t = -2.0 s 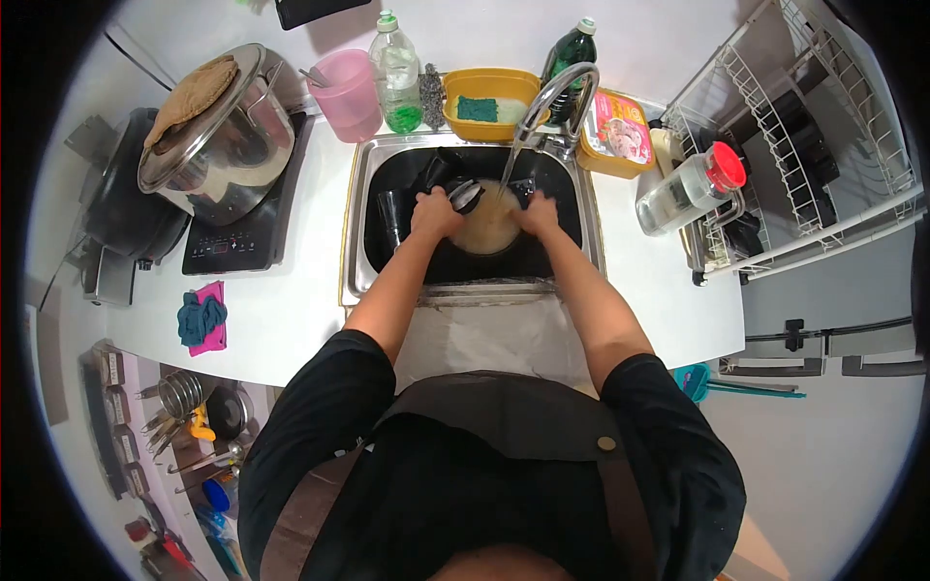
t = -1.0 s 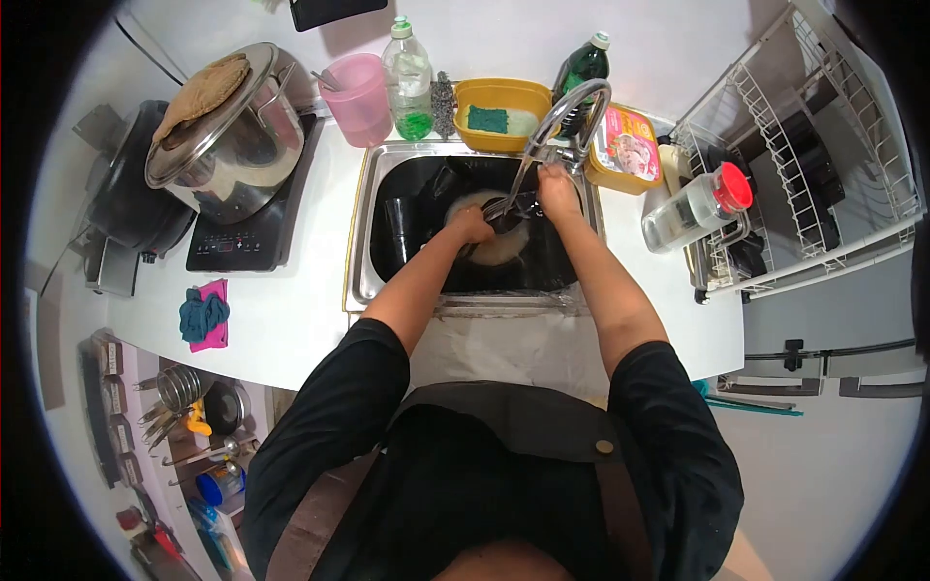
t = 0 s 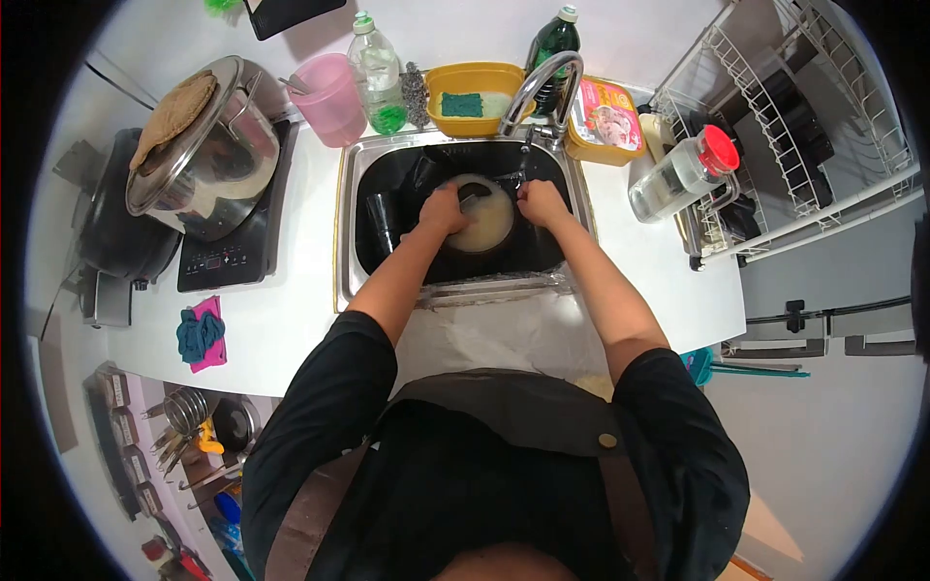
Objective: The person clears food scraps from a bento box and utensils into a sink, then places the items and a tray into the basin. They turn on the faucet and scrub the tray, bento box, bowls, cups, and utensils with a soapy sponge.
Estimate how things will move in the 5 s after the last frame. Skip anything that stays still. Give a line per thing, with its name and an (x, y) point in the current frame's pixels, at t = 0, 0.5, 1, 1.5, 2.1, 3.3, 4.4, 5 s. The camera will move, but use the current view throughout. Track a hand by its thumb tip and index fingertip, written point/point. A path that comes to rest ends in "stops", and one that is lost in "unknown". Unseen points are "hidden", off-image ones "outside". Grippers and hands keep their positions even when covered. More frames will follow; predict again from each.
black plastic cup: (418, 174) (418, 174) (418, 174) (418, 174) (435, 167) (461, 169) (437, 210) (420, 214)
bunch of metal forks: hidden (440, 241) (447, 243) (408, 228) stops
long metal serving spoon: (459, 208) (446, 224) (431, 242) (414, 264) stops
left hand: (464, 221)/(453, 193) (428, 238)/(427, 224) (427, 247)/(413, 259) (401, 223)/(394, 205) (426, 189)/(411, 155) (423, 206)/(437, 165) (421, 203)/(446, 204) (402, 205)/(431, 207)
right hand: (523, 202)/(521, 197) (474, 229)/(470, 225) (497, 228)/(494, 225) (497, 257)/(497, 239) (440, 182)/(456, 161) (482, 158)/(493, 145) (455, 113)/(441, 105) (468, 106)/(463, 93)

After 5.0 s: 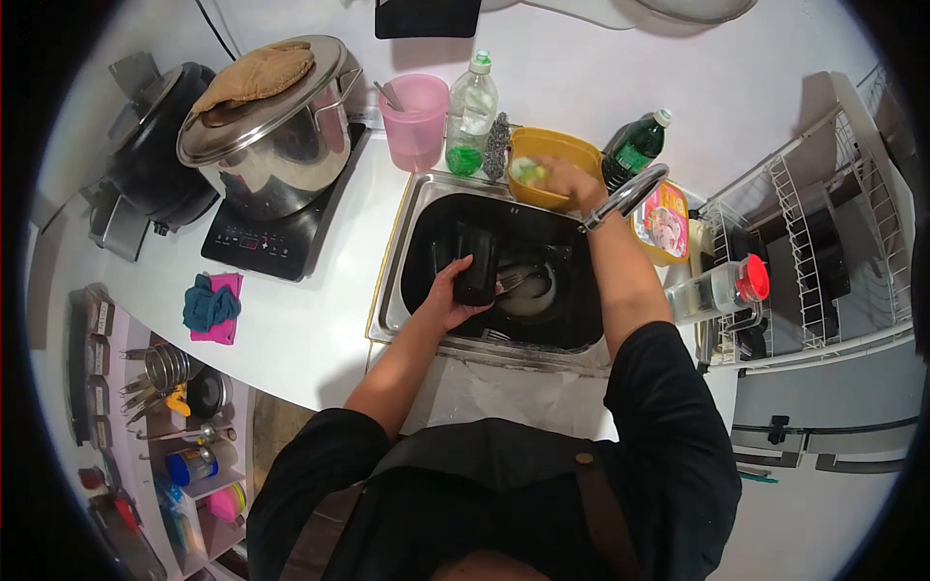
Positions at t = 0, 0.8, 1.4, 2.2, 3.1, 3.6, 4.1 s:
green and yellow sponge: (529, 171) (494, 245) (545, 229) (532, 225) (532, 249) hidden hidden
black plastic cup: (475, 267) (488, 266) (520, 265) (519, 278) (525, 276) (511, 300) (513, 312)
left hand: (466, 257)/(491, 265) (486, 233)/(514, 239) (534, 278)/(533, 250) (529, 266)/(531, 257) (524, 317)/(535, 257) (494, 318)/(525, 286) (514, 327)/(541, 296)
right hand: (543, 173)/(541, 158) (497, 249)/(496, 240) (529, 224)/(530, 226) (515, 235)/(515, 225) (536, 257)/(537, 253) (497, 288)/(487, 283) (505, 284)/(492, 283)

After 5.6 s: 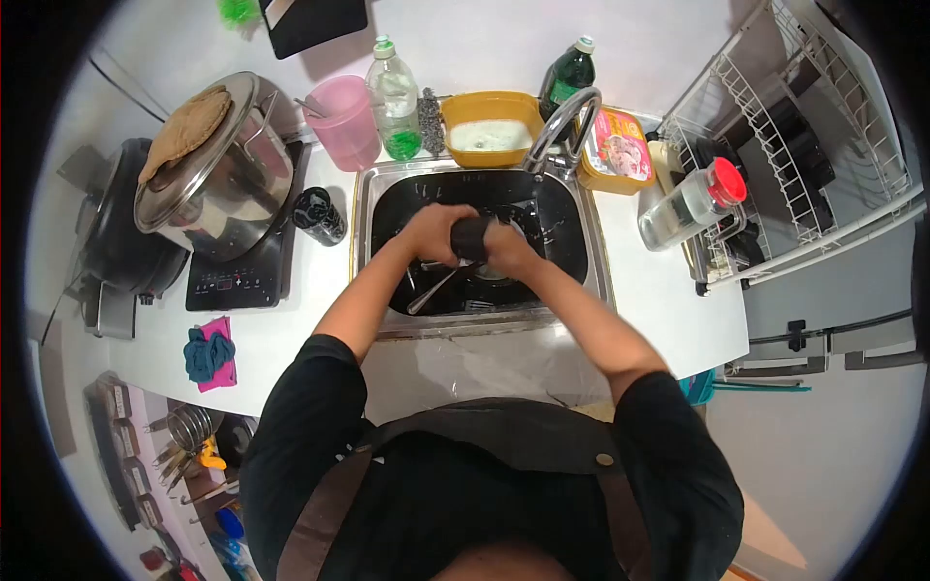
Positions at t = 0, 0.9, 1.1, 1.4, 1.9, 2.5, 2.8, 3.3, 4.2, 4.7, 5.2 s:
green and yellow sponge: hidden (467, 228) (488, 219) (491, 204) (490, 186) (481, 210) (474, 196) (497, 239) (468, 240) (473, 226) (492, 154)
black plastic cup: (469, 238) (467, 246) (484, 248) (487, 249) (477, 241) (454, 224) (447, 228) (319, 270) (306, 272) stops
black plastic cup: hidden hidden hidden hidden hidden hidden hidden hidden (427, 231) (441, 243) (433, 243)
left hand: (451, 259)/(474, 218) (450, 210)/(460, 206) (457, 212)/(479, 215) (495, 246)/(499, 231) (486, 245)/(496, 233) (448, 204)/(464, 201) (466, 244)/(453, 210) (347, 281)/(296, 258) (439, 250)/(414, 228) (450, 271)/(433, 229) (450, 267)/(426, 227)
right hand: (490, 257)/(480, 245) (466, 233)/(468, 217) (466, 232)/(473, 227) (482, 212)/(488, 204) (460, 205)/(463, 198) (471, 213)/(463, 207) (467, 189)/(469, 187) (483, 243)/(491, 238) (458, 257)/(461, 226) (470, 238)/(468, 227) (506, 143)/(502, 137)

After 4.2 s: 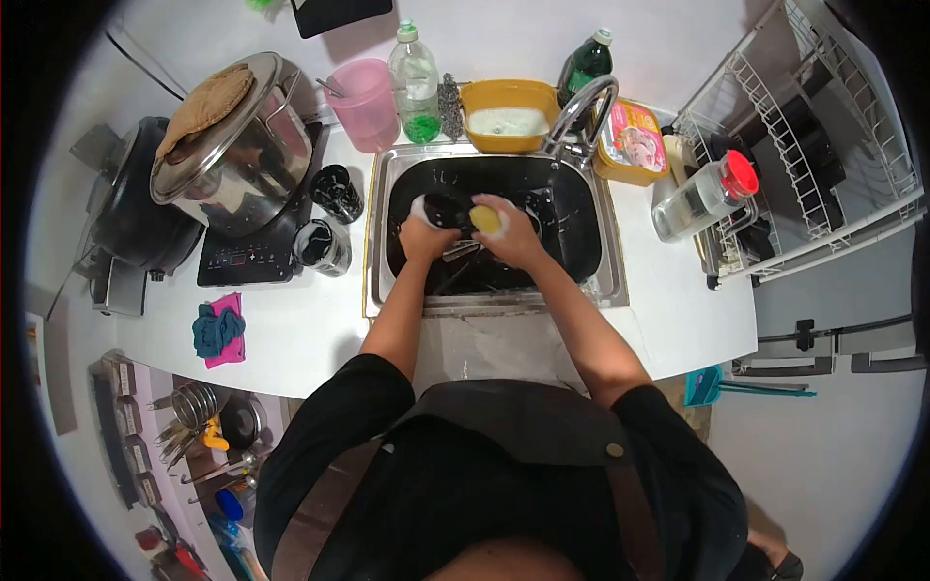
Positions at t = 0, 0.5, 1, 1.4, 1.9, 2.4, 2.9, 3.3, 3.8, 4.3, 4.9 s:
green and yellow sponge: (485, 219) (490, 206) (511, 137) (497, 126) (497, 126) (497, 126) (486, 121) (494, 102) (482, 194) (479, 195) (475, 177)
black plastic cup: (443, 212) (458, 224) (450, 222) (422, 195) (427, 174) (442, 210) (456, 229) (457, 246) (488, 235) (484, 234) (477, 227)
black plastic cup: hidden hidden hidden (450, 232) (466, 202) (512, 237) (527, 233) (527, 233) hidden hidden hidden
left hand: (455, 231)/(431, 208) (465, 252)/(450, 210) (466, 247)/(444, 207) (450, 209)/(419, 182) (457, 173)/(427, 162) (434, 184)/(440, 186) (436, 207)/(464, 211) (436, 221)/(463, 223) (471, 193)/(499, 196) (500, 232)/(498, 212) (474, 214)/(487, 209)
right hand: (474, 236)/(479, 206) (487, 219)/(485, 208) (525, 126)/(521, 121) (445, 239)/(444, 186) (466, 224)/(485, 179) (534, 258)/(535, 225) (505, 132)/(495, 120) (493, 111)/(488, 94) (479, 194)/(470, 184) (476, 195)/(472, 186) (469, 176)/(461, 167)

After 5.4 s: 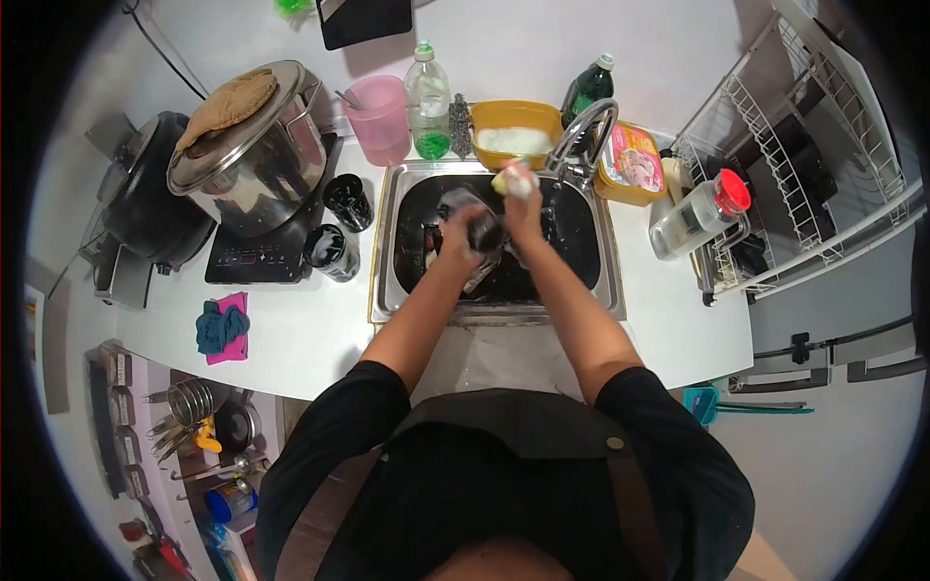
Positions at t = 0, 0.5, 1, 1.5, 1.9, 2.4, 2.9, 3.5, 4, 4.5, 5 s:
green and yellow sponge: (510, 182) (509, 197) (508, 214) (507, 231) (531, 228) (573, 239) hidden hidden (511, 230) (526, 200) (512, 194)
black plastic cup: (471, 221) (489, 249) (490, 244) (356, 177) (330, 171) stops
black plastic cup: hidden hidden hidden hidden hidden (546, 249) (513, 249) (490, 243) (488, 226) (508, 240) (506, 244)
left hand: (480, 209)/(469, 199) (485, 270)/(498, 225) (488, 262)/(501, 222) (384, 191)/(337, 180) (355, 176)/(311, 164) (547, 269)/(544, 227) (500, 215)/(503, 215) (490, 217)/(501, 218) (479, 212)/(498, 212) (514, 240)/(496, 218) (499, 230)/(507, 229)
right hand: (504, 178)/(505, 165) (508, 266)/(499, 260) (480, 244)/(470, 237) (511, 223)/(497, 213) (536, 223)/(533, 213) (577, 239)/(585, 226) (507, 265)/(503, 248) (502, 266)/(495, 248) (494, 227)/(511, 225) (507, 201)/(511, 188) (495, 190)/(505, 199)

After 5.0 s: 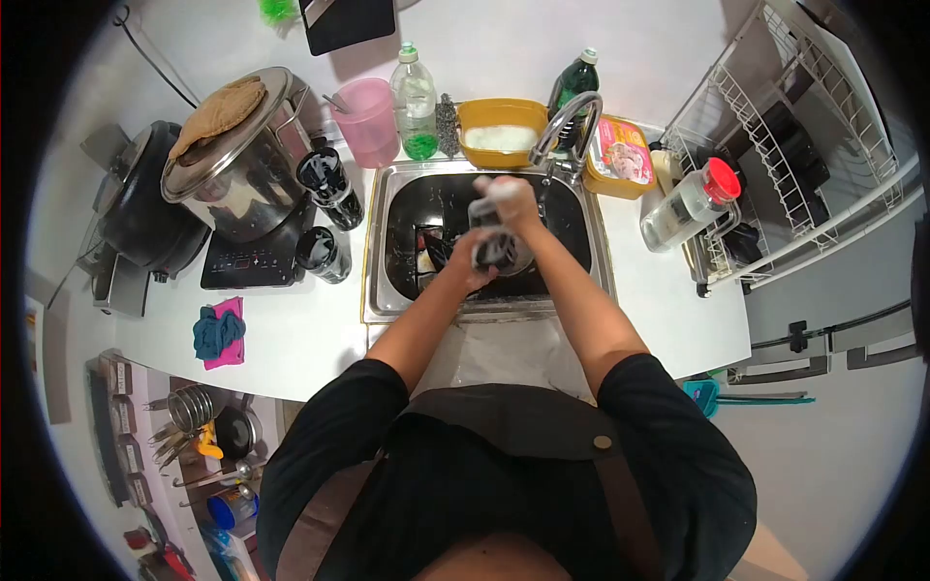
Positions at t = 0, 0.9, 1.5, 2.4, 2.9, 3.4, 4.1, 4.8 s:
green and yellow sponge: (498, 190) (493, 186) (493, 178) (513, 179) (479, 189) (520, 199) (564, 228) (545, 238)
black plastic cup: (494, 240) (491, 235) (487, 230) (485, 226) (485, 239) (452, 231) (295, 232) (300, 232)
left hand: (487, 226)/(495, 226) (489, 217)/(485, 206) (482, 214)/(495, 218) (469, 207)/(498, 208) (498, 247)/(500, 243) (461, 229)/(449, 215) (323, 229)/(283, 240) (465, 223)/(460, 225)
right hand: (482, 187)/(493, 196) (478, 193)/(485, 184) (472, 184)/(472, 181) (492, 191)/(487, 184) (476, 209)/(472, 200) (507, 188)/(503, 191) (550, 220)/(551, 221) (552, 232)/(539, 223)

